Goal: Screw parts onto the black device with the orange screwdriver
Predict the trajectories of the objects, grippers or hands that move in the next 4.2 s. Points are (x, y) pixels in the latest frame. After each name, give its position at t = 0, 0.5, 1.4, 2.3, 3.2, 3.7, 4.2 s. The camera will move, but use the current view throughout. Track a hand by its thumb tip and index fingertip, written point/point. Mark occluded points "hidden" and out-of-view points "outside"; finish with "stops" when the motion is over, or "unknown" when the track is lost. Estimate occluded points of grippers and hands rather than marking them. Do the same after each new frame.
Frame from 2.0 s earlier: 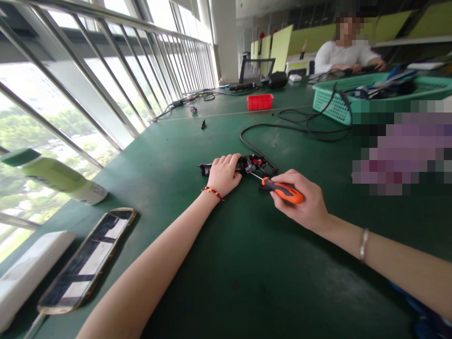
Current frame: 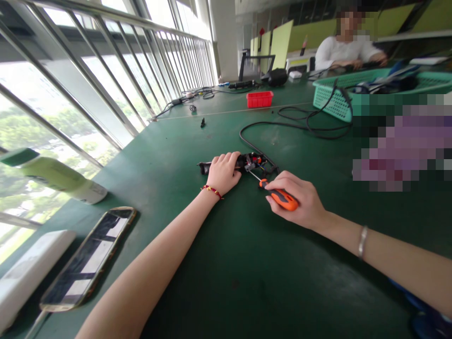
orange and black screwdriver: (276, 193) (277, 194) (278, 193) (278, 191) (280, 185) (281, 185) (280, 182)
right hand: (270, 199)/(267, 192) (270, 199)/(268, 192) (270, 198)/(269, 192) (271, 195)/(270, 188) (274, 189)/(276, 179) (274, 189)/(276, 177) (275, 190)/(277, 176)

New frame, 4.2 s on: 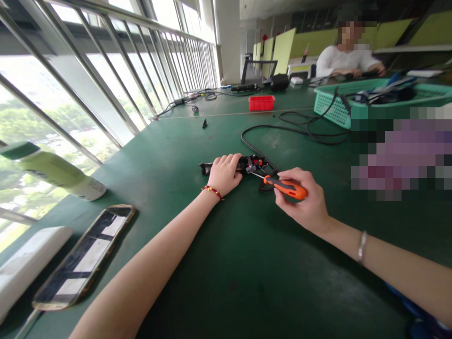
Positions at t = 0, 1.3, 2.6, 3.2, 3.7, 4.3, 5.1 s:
orange and black screwdriver: (281, 185) (280, 191) (278, 193) (284, 194) (284, 188) (284, 188) (279, 187)
right hand: (276, 193)/(279, 179) (273, 195)/(274, 188) (271, 197)/(269, 192) (277, 192)/(277, 195) (278, 188)/(278, 188) (278, 188)/(279, 188) (273, 192)/(271, 187)

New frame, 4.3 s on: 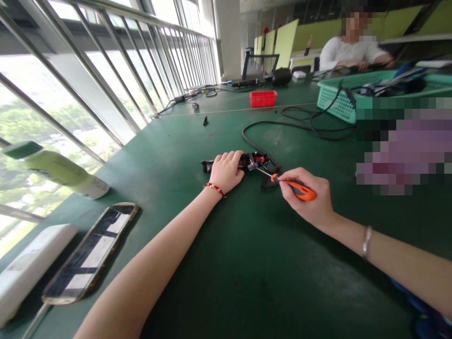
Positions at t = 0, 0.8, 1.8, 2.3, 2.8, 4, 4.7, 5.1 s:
orange and black screwdriver: (287, 185) (282, 184) (280, 177) (283, 174) (283, 174) (280, 179) (278, 185) (277, 186)
black corded device: (242, 162) (234, 161) stops
left hand: (239, 169)/(243, 156) (233, 166)/(233, 157) stops
right hand: (281, 185)/(281, 184) (276, 189)/(274, 184) (279, 187)/(280, 176) (282, 180)/(279, 175) (285, 182)/(286, 170) (281, 185)/(280, 179) (274, 193)/(274, 185) (273, 195)/(273, 185)

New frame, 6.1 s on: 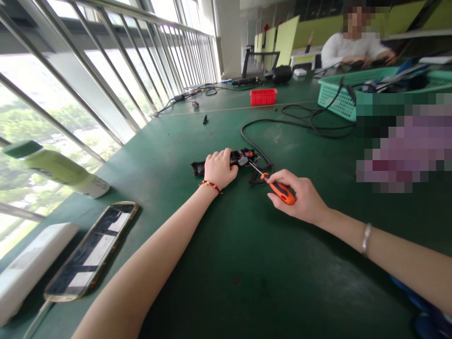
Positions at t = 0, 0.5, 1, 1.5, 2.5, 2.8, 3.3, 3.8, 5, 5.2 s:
orange and black screwdriver: (274, 185) (272, 187) (272, 188) (273, 185) (278, 174) (279, 175) (278, 175) (279, 173) (264, 191) (259, 196)
right hand: (269, 197)/(269, 186) (268, 200)/(268, 188) (267, 201)/(267, 190) (269, 197)/(268, 185) (279, 184)/(281, 171) (277, 183)/(281, 168) (278, 185)/(279, 171) (279, 183)/(282, 168) (267, 198)/(265, 192) (265, 204)/(259, 198)

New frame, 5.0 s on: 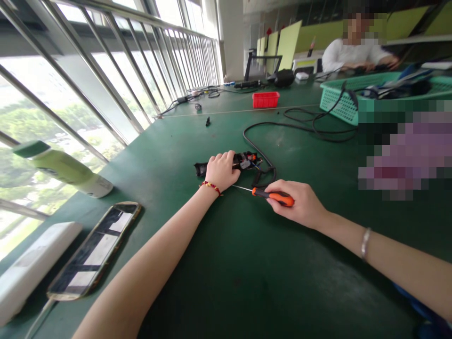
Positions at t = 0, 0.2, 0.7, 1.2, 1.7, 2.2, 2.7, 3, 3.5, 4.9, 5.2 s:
orange and black screwdriver: (266, 194) (262, 199) (262, 201) (260, 201) (259, 200) (262, 198) (262, 194) (263, 194) (261, 194) (295, 165) (294, 170)
black corded device: (234, 162) (234, 163) (184, 161) (154, 165) (154, 160) (257, 164) (255, 157) stops
left hand: (235, 169)/(235, 157) (232, 171)/(233, 158) (187, 169)/(182, 165) (156, 168)/(151, 160) (158, 164)/(155, 155) (252, 171)/(257, 158) (185, 154)/(187, 147) (174, 160)/(174, 156) (177, 153)/(177, 145) (254, 190)/(263, 186) (247, 186)/(252, 185)
right hand: (270, 201)/(267, 195) (267, 207)/(261, 200) (267, 210)/(260, 203) (267, 211)/(259, 203) (268, 209)/(258, 200) (269, 205)/(263, 198) (267, 203)/(260, 195) (268, 203)/(261, 195) (268, 203)/(260, 195) (293, 169)/(291, 166) (288, 172)/(287, 172)

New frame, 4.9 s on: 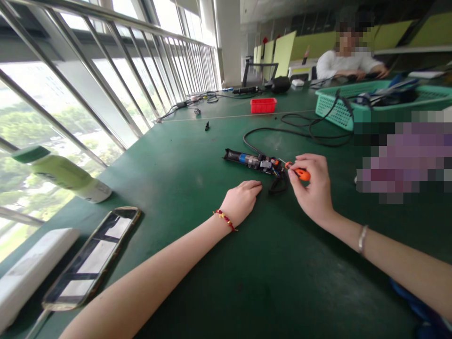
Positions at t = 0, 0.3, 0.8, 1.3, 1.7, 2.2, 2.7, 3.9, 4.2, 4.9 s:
orange and black screwdriver: (295, 169) (293, 174) (295, 182) (283, 197) (280, 202) (282, 204) (280, 206) stops
left hand: (254, 194)/(263, 189) (247, 190)/(252, 188) (241, 183)/(244, 183) (240, 183)/(243, 180) (245, 171)/(248, 170) (249, 170)/(253, 169) (253, 172)/(254, 169) (250, 174)/(255, 172) (257, 175)/(259, 175) (249, 175)/(254, 168)
right hand: (292, 173)/(290, 171) (287, 176)/(287, 176) (287, 183)/(285, 181) (274, 201)/(272, 198) (272, 204)/(270, 202) (271, 206)/(268, 203) (269, 208)/(266, 206) (268, 211)/(265, 210) (266, 213)/(264, 210) (266, 211)/(263, 207)

